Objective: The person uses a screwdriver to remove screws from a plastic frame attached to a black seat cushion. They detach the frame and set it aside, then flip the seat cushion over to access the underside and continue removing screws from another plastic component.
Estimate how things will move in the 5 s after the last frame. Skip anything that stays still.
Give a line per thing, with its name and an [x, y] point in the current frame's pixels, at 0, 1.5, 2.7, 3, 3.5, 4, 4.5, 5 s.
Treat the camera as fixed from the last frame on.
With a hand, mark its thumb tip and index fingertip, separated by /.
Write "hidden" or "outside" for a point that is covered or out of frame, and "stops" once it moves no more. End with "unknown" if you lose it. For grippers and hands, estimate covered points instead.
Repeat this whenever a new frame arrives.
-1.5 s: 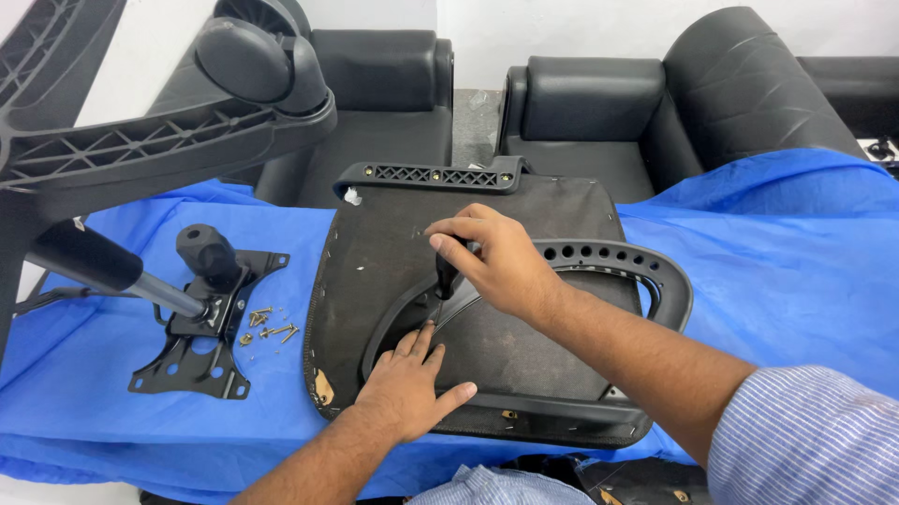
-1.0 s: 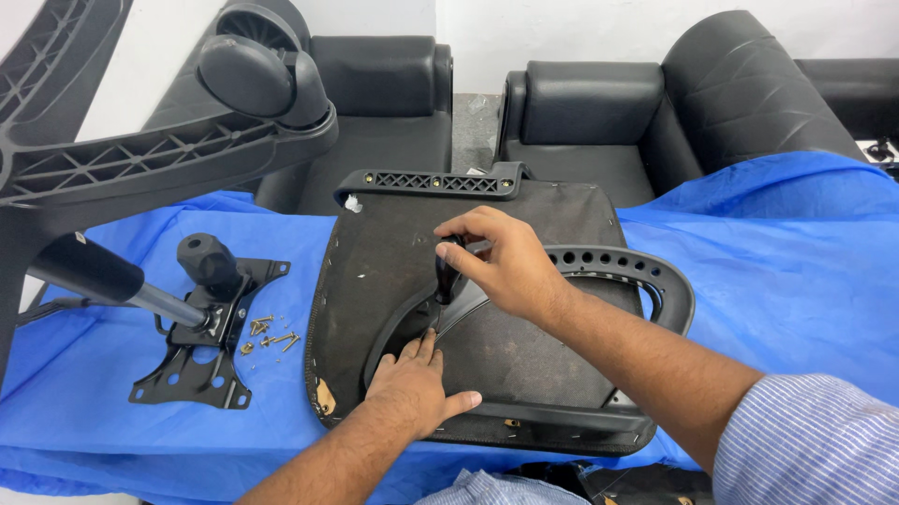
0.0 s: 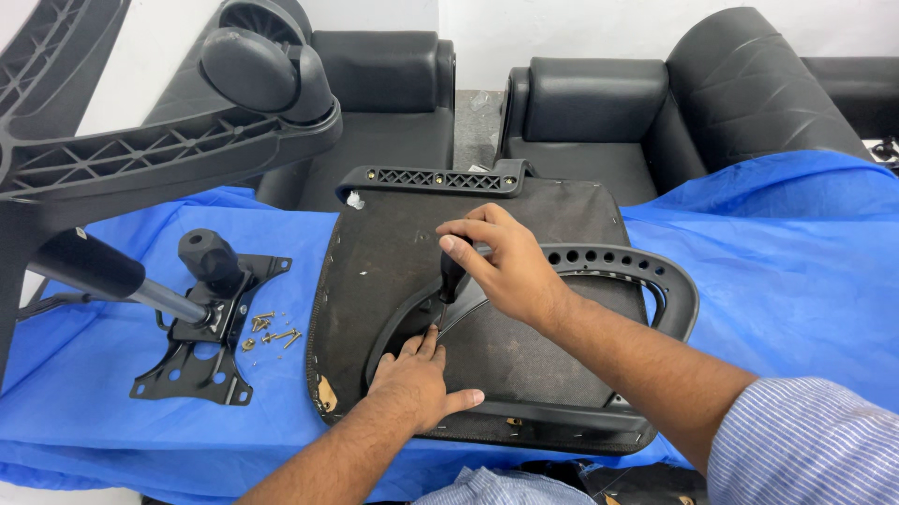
black-handled screwdriver: [449, 279] [454, 294] [459, 286] [460, 287] [461, 293] [461, 284] stops
right hand: [446, 243]/[440, 230] [449, 258]/[429, 238] [459, 275]/[435, 232] [453, 253]/[427, 223] [450, 274]/[464, 260] [462, 277]/[435, 212] [453, 271]/[421, 226] [447, 269]/[435, 227]

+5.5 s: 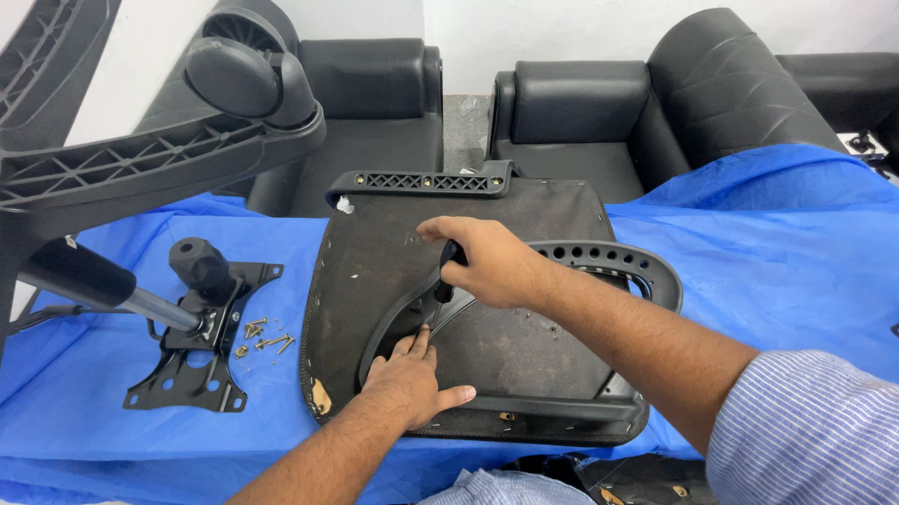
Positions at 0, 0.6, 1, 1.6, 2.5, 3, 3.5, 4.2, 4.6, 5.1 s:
right hand: [447, 267]/[421, 227] [427, 264]/[426, 239] [444, 262]/[438, 222] [434, 249]/[423, 219] [431, 276]/[440, 245] [438, 255]/[435, 229] [435, 257]/[430, 229] [433, 251]/[430, 229] [430, 262]/[432, 238] [430, 265]/[431, 240]

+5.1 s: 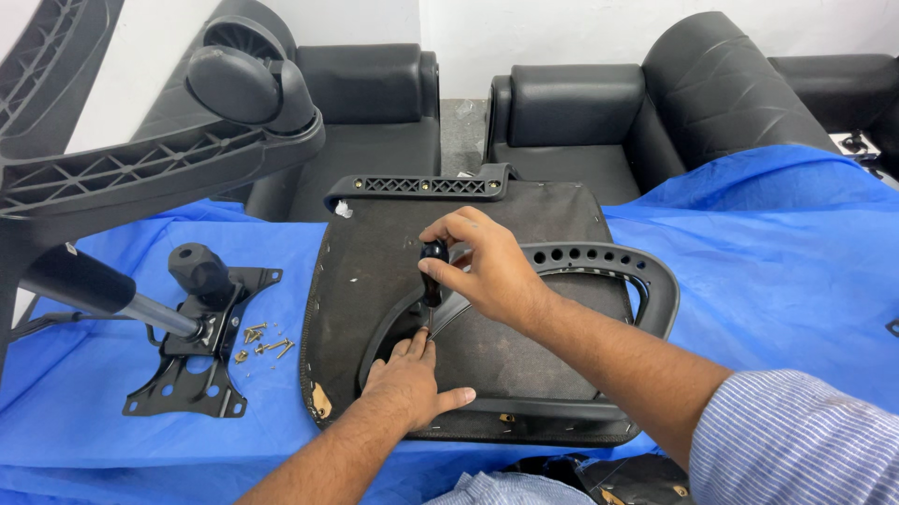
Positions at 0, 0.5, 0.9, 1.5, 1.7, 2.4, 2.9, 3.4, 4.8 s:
black-handled screwdriver: [431, 283] [430, 285] [438, 286] [473, 255] [483, 271] [490, 299] [497, 296] [502, 283] [492, 270]
black plastic loop armrest frame with a row of holes: [527, 261] [526, 262] [527, 262] [525, 258] [522, 259] [517, 259] [515, 252] stops
left hand: [473, 394]/[427, 342] [474, 395]/[427, 339] [472, 395]/[426, 341] [461, 363]/[430, 341] [442, 350]/[426, 321] [420, 352]/[416, 337] [427, 355]/[414, 343] [425, 351]/[416, 344] [393, 311]/[417, 322]
right hand: [426, 266]/[426, 242] [427, 268]/[426, 240] [434, 264]/[431, 252] [481, 236]/[488, 204] [491, 252]/[501, 225] [504, 286]/[518, 265] [515, 277]/[532, 262] [521, 260]/[536, 248] [513, 249]/[521, 224]

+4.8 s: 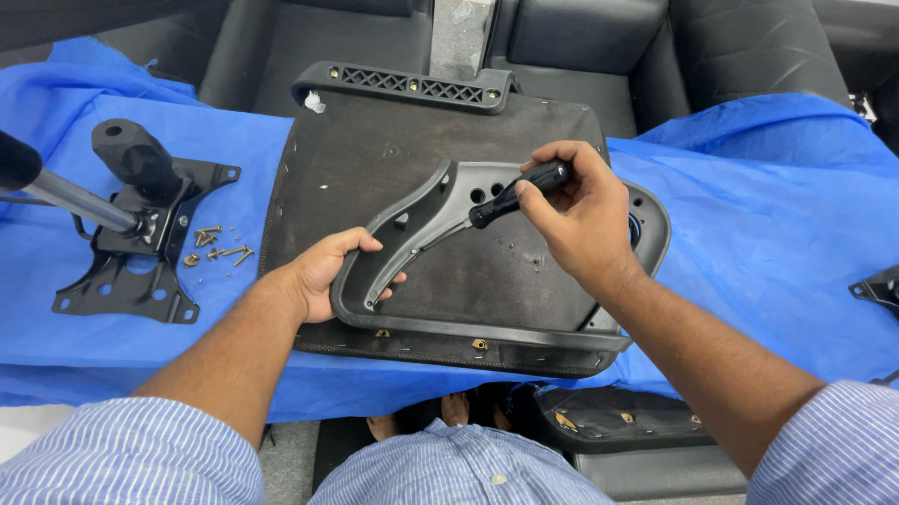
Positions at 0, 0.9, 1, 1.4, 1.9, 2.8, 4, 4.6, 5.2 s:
black-handled screwdriver: [494, 209] [474, 212] [470, 214] [455, 219] [449, 217] [469, 196] [453, 211] [429, 206] [423, 204]
left hand: [378, 242]/[403, 258] [379, 251]/[403, 265] [379, 251]/[401, 266] [396, 268]/[383, 242] [421, 257]/[416, 270] [440, 290]/[444, 283] [384, 262]/[382, 173] stops
right hand: [522, 188]/[535, 161] [488, 197]/[499, 171] [482, 199]/[491, 169] [458, 216]/[463, 177] [451, 213]/[455, 173] [475, 179]/[494, 131] [456, 197]/[472, 158] [427, 203]/[439, 167] [416, 203]/[431, 159]

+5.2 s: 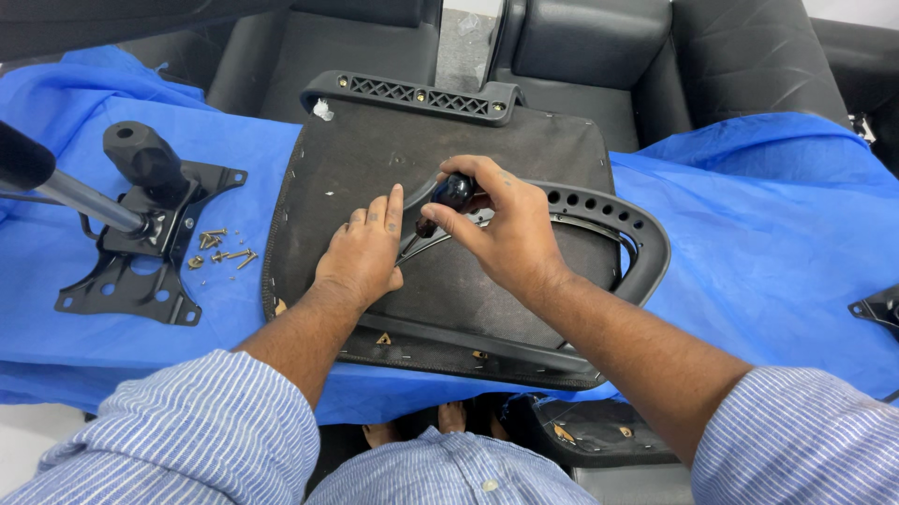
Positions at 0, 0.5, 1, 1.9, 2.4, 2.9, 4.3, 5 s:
black-handled screwdriver: [434, 215] [435, 213] [435, 212] [431, 207] [423, 206] [413, 208] stops
right hand: [427, 213]/[444, 170] [431, 209]/[449, 168] [431, 211]/[446, 166] [439, 188]/[433, 145] [432, 192]/[417, 142] [403, 207]/[398, 159] [416, 181]/[413, 145] [412, 198]/[398, 166]

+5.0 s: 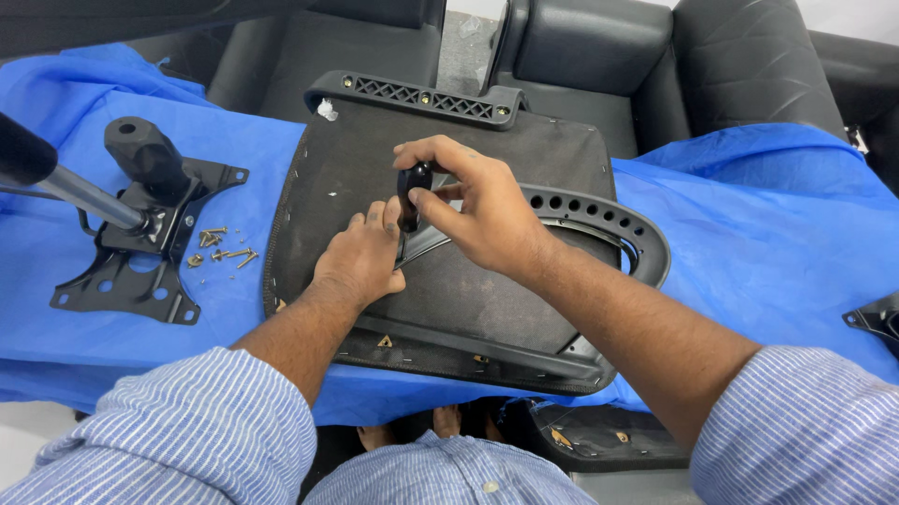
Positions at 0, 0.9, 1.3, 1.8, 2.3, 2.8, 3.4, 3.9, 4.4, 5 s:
black-handled screwdriver: [409, 205] [487, 242] [481, 298] [467, 292] [465, 292] [464, 293] [462, 293] [459, 293] [485, 292] hidden
black plastic loop armrest frame with a row of holes: [518, 202] [513, 204] [516, 203] [518, 203] [518, 202] [516, 201] [517, 203] [515, 203] [517, 201] [544, 205]
left hand: [391, 274]/[387, 196] [401, 260]/[391, 256] [392, 277]/[397, 245] [397, 273]/[403, 241] [401, 258]/[397, 250] [404, 254]/[390, 237] [394, 249]/[383, 240] [399, 254]/[387, 254] [392, 267]/[399, 227] [425, 269]/[434, 212]
right hand: [414, 197]/[401, 164] [522, 225]/[530, 198] [510, 323]/[514, 292] [482, 311]/[502, 300] [480, 308]/[499, 300] [481, 311]/[499, 304] [480, 316]/[499, 304] [477, 318]/[496, 304] [505, 322]/[520, 297] [463, 243]/[445, 253]

